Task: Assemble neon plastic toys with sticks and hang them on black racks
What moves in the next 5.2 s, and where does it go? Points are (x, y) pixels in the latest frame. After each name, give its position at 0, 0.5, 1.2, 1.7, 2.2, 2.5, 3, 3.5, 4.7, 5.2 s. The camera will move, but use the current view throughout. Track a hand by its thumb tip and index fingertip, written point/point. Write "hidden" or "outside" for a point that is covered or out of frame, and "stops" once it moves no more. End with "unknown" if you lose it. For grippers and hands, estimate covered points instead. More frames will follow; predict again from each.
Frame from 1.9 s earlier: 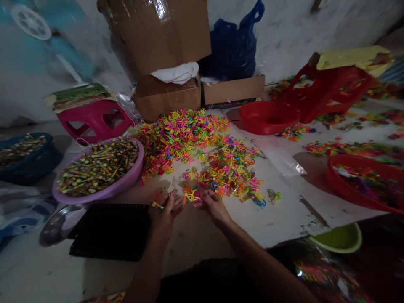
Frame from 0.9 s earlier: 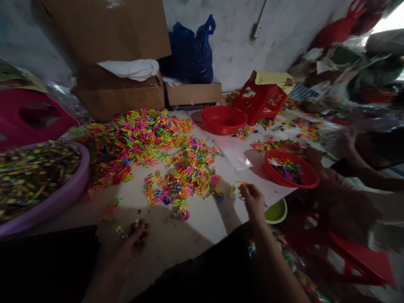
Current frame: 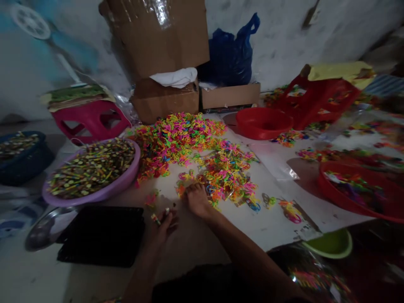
bunch of striped sticks: (157, 219) (147, 217) (173, 221) (179, 229) (154, 218) (164, 215) (177, 213) hidden hidden hidden
blue and yellow plastic toy: hidden (178, 210) (188, 207) (192, 216) hidden hidden hidden hidden hidden hidden
pink plastic toy with dark ring: hidden hidden hidden (177, 210) (177, 211) (183, 207) (189, 217) (185, 210) hidden hidden
left hand: (173, 213)/(173, 211) (163, 211)/(163, 206) (188, 214)/(188, 209) (194, 228)/(196, 232) (170, 212)/(166, 213) (170, 212)/(174, 215) (183, 213)/(183, 214) (189, 216)/(189, 215) (132, 185)/(135, 180) unknown
right hand: (183, 197)/(184, 193) (183, 200)/(179, 197) (190, 203)/(197, 214) (191, 210)/(198, 221) (180, 213)/(181, 203) (180, 212)/(174, 209) (193, 214)/(199, 222) (188, 209)/(191, 219) (216, 190)/(221, 178) (202, 196)/(199, 188)

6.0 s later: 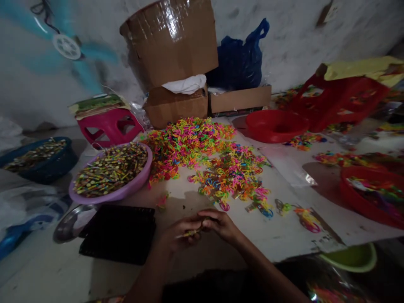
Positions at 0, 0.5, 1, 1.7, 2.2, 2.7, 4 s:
bunch of striped sticks: (189, 233) (190, 229) (193, 227) (188, 220) (190, 230) (181, 225) (183, 226)
left hand: (202, 223)/(205, 218) (198, 219)/(200, 214) (201, 218)/(201, 217) (189, 208)/(179, 198) (193, 212)/(198, 211) (187, 224)/(182, 213) (184, 222)/(182, 211)
right hand: (202, 222)/(196, 214) (213, 214)/(212, 216) (204, 223)/(200, 223) (194, 227)/(190, 229) (192, 217)/(190, 212) unknown

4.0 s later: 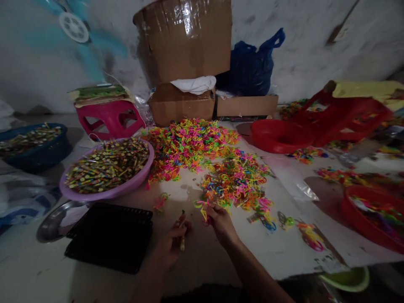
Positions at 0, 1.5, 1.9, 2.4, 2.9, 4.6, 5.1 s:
bunch of striped sticks: (182, 233) (191, 238) (192, 234) (193, 227) (193, 221) (173, 218) (164, 227)
yellow and pink plastic toy: (203, 209) (206, 228) (204, 229) hidden hidden hidden hidden
pink and green plastic toy: (160, 202) (160, 202) (160, 202) (162, 198) (202, 214) hidden hidden
clump of neon plastic toys: hidden hidden hidden hidden hidden (193, 216) (181, 208)
left hand: (184, 229)/(183, 217) (201, 226)/(201, 233) (206, 231)/(203, 240) (175, 224)/(173, 224) (197, 219)/(198, 224) (183, 216)/(177, 209) (173, 224)/(172, 219)
right hand: (205, 203)/(206, 211) (208, 218)/(204, 220) (207, 218)/(201, 221) (164, 205)/(160, 200) (204, 208)/(209, 220) (196, 196)/(190, 201) (198, 213)/(195, 210)

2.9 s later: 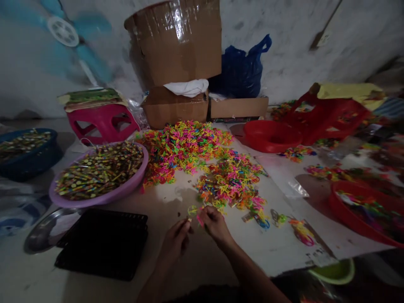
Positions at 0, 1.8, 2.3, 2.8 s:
bunch of striped sticks: (188, 223) (169, 221) (159, 231) (164, 233)
clump of neon plastic toys: hidden (189, 217) (177, 209) (177, 209)
left hand: (191, 220)/(193, 225) (178, 218)/(173, 212) (168, 228)/(167, 222) (170, 232)/(169, 225)
right hand: (198, 209)/(203, 221) (190, 198)/(185, 203) (193, 214)/(190, 212) (194, 240)/(193, 225)

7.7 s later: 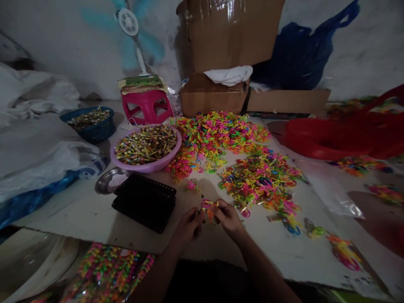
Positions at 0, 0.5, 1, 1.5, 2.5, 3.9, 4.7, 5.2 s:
pink, orange and green plastic toy: (209, 210) (212, 211) (210, 211) (211, 213) (249, 195) hidden hidden hidden
left hand: (206, 213)/(206, 219) (208, 215)/(209, 212) (205, 212)/(205, 212) (207, 217)/(206, 215) (200, 211)/(201, 206) (206, 211)/(208, 213) (216, 221)/(218, 227) (138, 152)/(137, 151)
right hand: (211, 205)/(214, 213) (215, 205)/(219, 215) (215, 207)/(219, 217) (214, 208)/(220, 218) (247, 185)/(254, 184) (211, 206)/(210, 204) (217, 206)/(215, 203) (231, 207)/(229, 198)

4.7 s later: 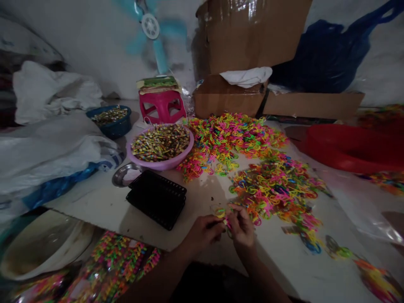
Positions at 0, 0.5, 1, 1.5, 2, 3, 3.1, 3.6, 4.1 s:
bunch of striped sticks: hidden hidden hidden (182, 149) (232, 212) (257, 228) (258, 228) (258, 226) (259, 230)
left hand: (229, 225)/(230, 231) (154, 149)/(153, 148) (163, 148)/(160, 146) (188, 148)/(187, 148) unknown
right hand: (230, 209)/(228, 206) (243, 212)/(242, 203) (230, 216)/(226, 212) (233, 209)/(231, 203) (244, 200)/(240, 211) (256, 208)/(256, 218) stops

